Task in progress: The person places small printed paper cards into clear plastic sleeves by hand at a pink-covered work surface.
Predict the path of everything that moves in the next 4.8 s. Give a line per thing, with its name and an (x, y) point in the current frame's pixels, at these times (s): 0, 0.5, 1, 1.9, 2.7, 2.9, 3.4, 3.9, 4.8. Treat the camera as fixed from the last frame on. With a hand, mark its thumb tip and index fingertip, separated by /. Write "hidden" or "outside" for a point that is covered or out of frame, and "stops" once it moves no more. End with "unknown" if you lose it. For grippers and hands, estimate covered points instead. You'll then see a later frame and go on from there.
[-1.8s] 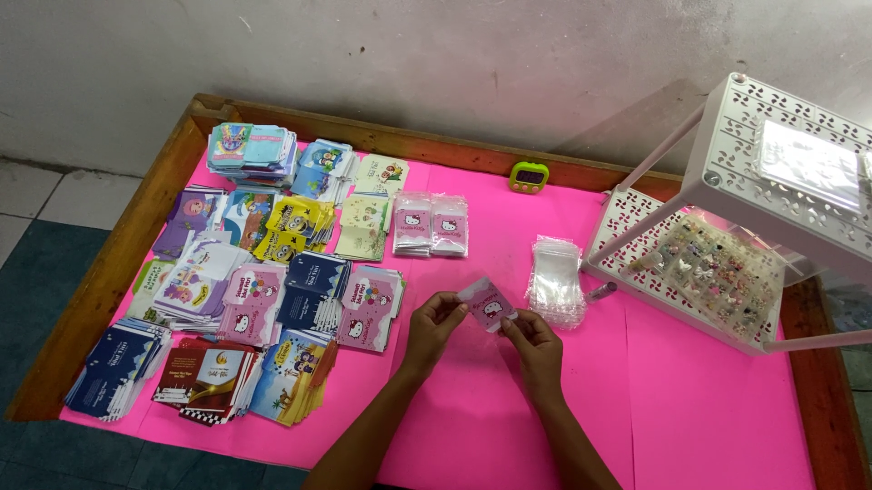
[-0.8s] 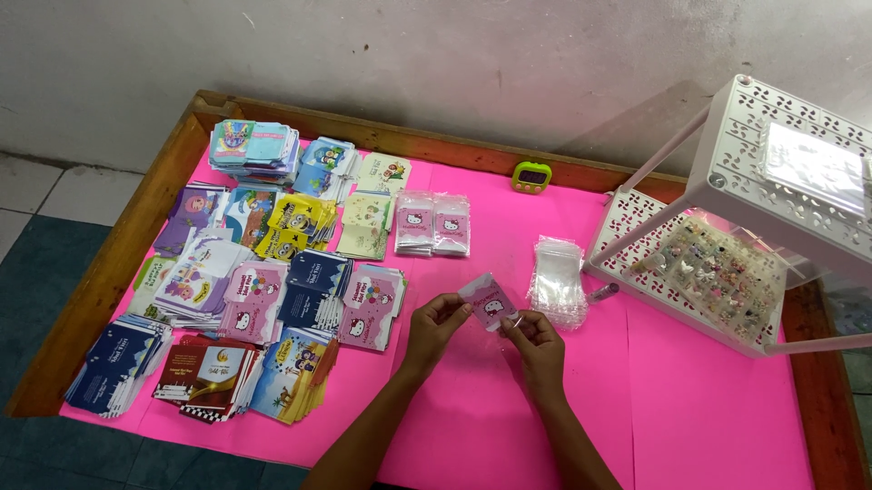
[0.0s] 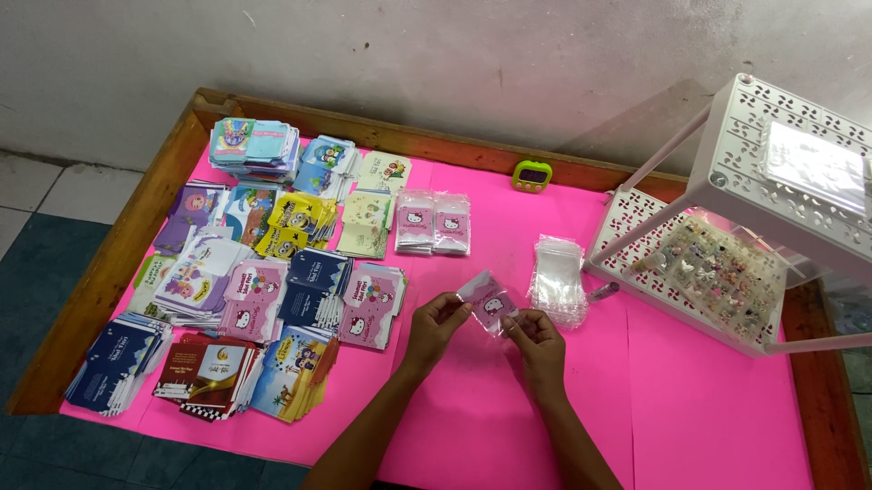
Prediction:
pink Hello Kitty card in clear sleeve: (489, 304) (481, 316) (495, 296) (517, 331) (502, 302) (504, 301) (506, 299) (500, 298) (498, 292)
left hand: (470, 307)/(470, 304) (458, 304)/(460, 298) (485, 320)/(476, 309) (494, 334)/(492, 331) (479, 313)/(480, 308) (483, 316)/(483, 309) (491, 320)/(485, 308) (482, 314)/(478, 302) (478, 314)/(473, 298)

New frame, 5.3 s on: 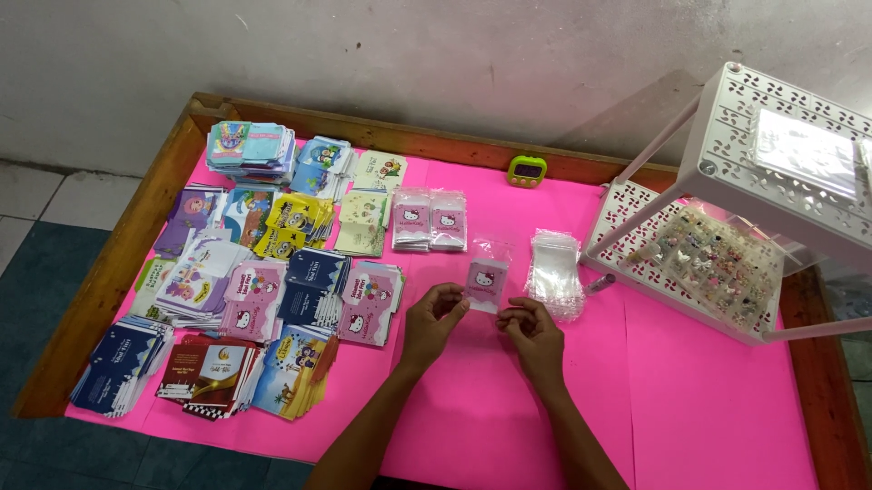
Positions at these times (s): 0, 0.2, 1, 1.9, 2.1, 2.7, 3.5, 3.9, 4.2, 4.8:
pink Hello Kitty card in clear sleeve: (485, 282) (493, 286) (478, 273) (444, 222) stops
pink Hello Kitty card with white back: (368, 304) (368, 304) (368, 304) (368, 304) (368, 304) (368, 304) (368, 304) (370, 295) (369, 295) (466, 329)
left hand: (467, 303)/(463, 289) (475, 308)/(469, 293) (438, 291)/(439, 285) (447, 294)/(449, 289) (446, 293)/(448, 288) (445, 294)/(448, 288) (392, 277)/(383, 270) (400, 297)/(382, 289) (379, 282)/(374, 286) (462, 310)/(462, 301)
right hand: (509, 321)/(510, 302) (513, 314)/(509, 302) (484, 296)/(491, 287) (430, 259)/(440, 237) (428, 259)/(440, 233) (441, 253)/(435, 239) (452, 301)/(447, 292) (473, 332)/(477, 329) (484, 331)/(477, 316) (514, 318)/(516, 307)

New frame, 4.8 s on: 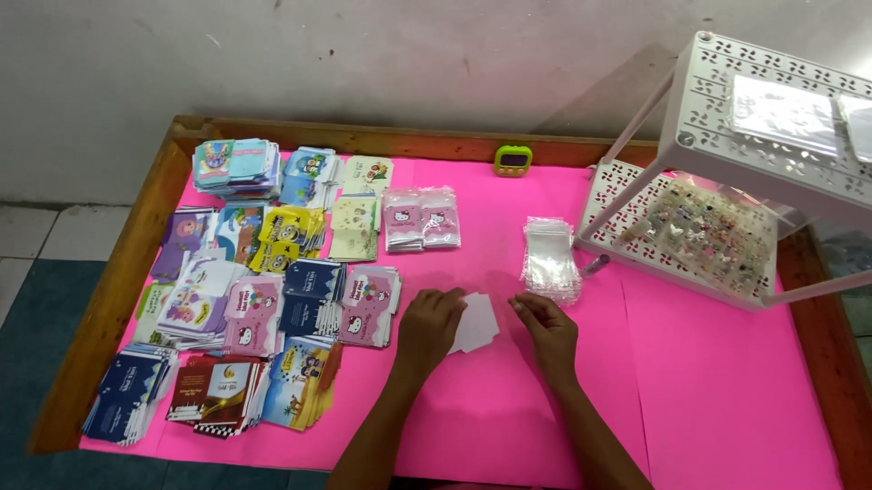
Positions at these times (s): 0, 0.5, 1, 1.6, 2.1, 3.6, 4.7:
pink Hello Kitty card with white back: (470, 323) (481, 326) (484, 321) (461, 305) stops
small purple glue stick: (597, 264) (597, 264) (603, 272) (513, 323) (485, 351) (493, 296) (500, 335)
left hand: (464, 304)/(463, 295) (493, 351)/(505, 331) (489, 339)/(492, 311) (453, 327)/(473, 304) (464, 320)/(472, 306) (464, 320)/(468, 304) (462, 319)/(465, 294)
right hand: (516, 307)/(517, 295) (584, 288)/(594, 292) (592, 273)/(607, 267) (494, 322)/(500, 311) (467, 349)/(467, 342) (477, 295)/(483, 287) (483, 335)/(491, 329)

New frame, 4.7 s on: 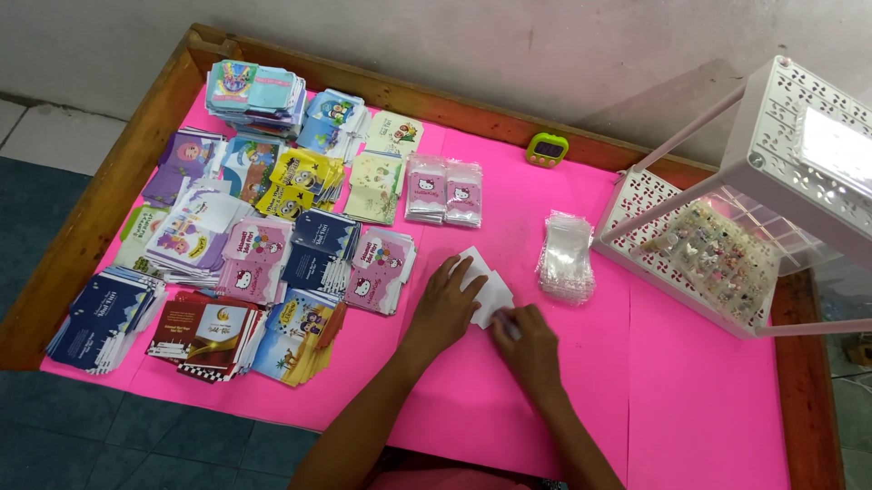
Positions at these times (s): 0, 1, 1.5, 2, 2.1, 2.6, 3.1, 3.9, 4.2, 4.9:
small purple glue stick: (508, 324) (503, 285) (514, 316) (525, 315) (517, 321) (511, 298) (507, 294) (486, 340) (521, 317) (501, 286)
right hand: (495, 321)/(503, 317) (492, 280)/(500, 276) (503, 313)/(512, 310) (514, 309)/(521, 308) (506, 315)/(513, 311) (497, 293)/(505, 289) (494, 288)/(503, 286) (473, 339)/(478, 330) (509, 311)/(517, 309) (489, 282)/(496, 276)

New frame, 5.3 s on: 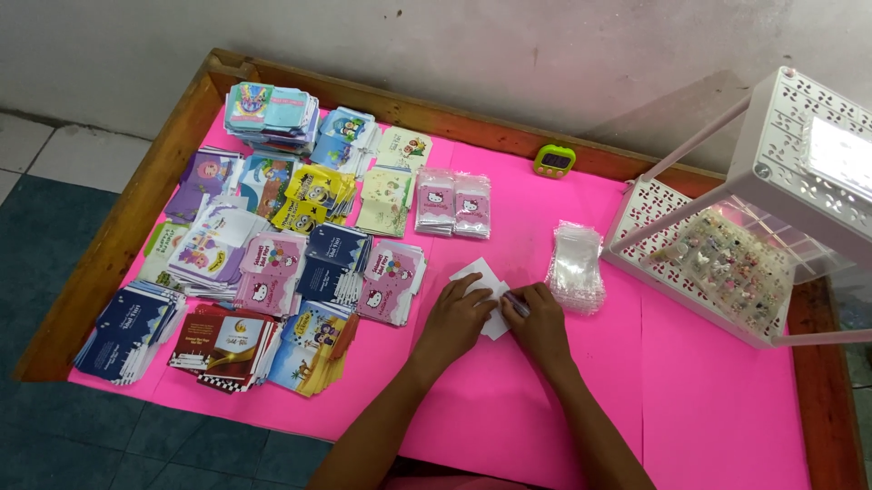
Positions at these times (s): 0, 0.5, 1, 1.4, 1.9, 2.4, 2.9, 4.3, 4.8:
small purple glue stick: (516, 305) (527, 314) (524, 334) (510, 343) (510, 287) (511, 289) (501, 350) (516, 297) (527, 324)
right hand: (504, 301)/(512, 295) (512, 310)/(522, 305) (508, 328)/(515, 322) (495, 341)/(500, 334) (499, 283)/(506, 278) (498, 285)/(507, 280) (491, 348)/(493, 340) (502, 291)/(510, 287) (515, 321)/(524, 315)

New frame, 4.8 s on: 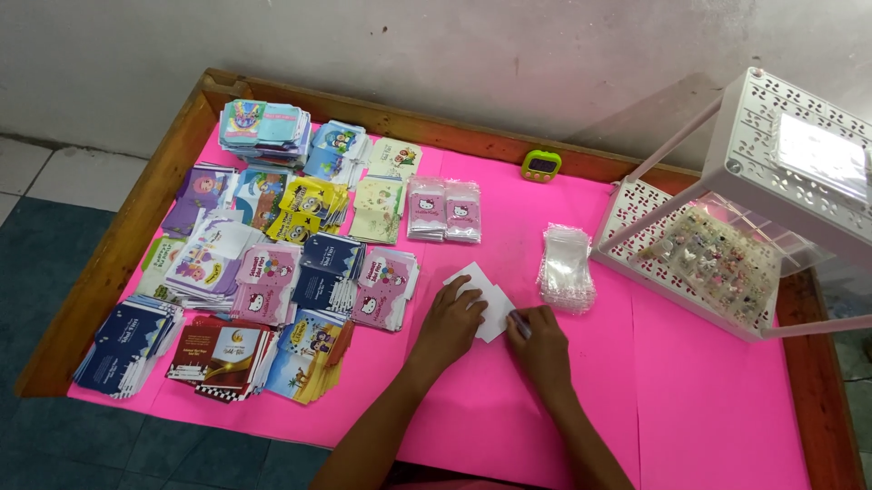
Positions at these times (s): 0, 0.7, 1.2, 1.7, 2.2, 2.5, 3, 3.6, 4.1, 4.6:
pink Hello Kitty card with white back: (478, 301) (479, 300) (476, 300) (477, 300) (479, 301) (479, 301) (479, 299) (491, 307) stops
small purple glue stick: (520, 325) (492, 351) (504, 294) (504, 296) (514, 334) (503, 344) (506, 343) (583, 315) (611, 310) (618, 284)
left hand: (481, 317)/(485, 305) (481, 315)/(484, 304) (481, 316)/(486, 310) (482, 316)/(486, 310) (481, 315)/(485, 307) (481, 316)/(485, 301) (481, 316)/(486, 302) (475, 325)/(497, 310) (479, 323)/(500, 308) (494, 357)/(498, 314)
right hand: (508, 322)/(517, 317) (479, 347)/(483, 341) (491, 290)/(499, 284) (491, 291)/(499, 287) (502, 332)/(511, 327) (490, 340)/(496, 335) (491, 340)/(494, 332) (565, 316)/(578, 305) (591, 315)/(609, 304) (600, 292)/(620, 281)

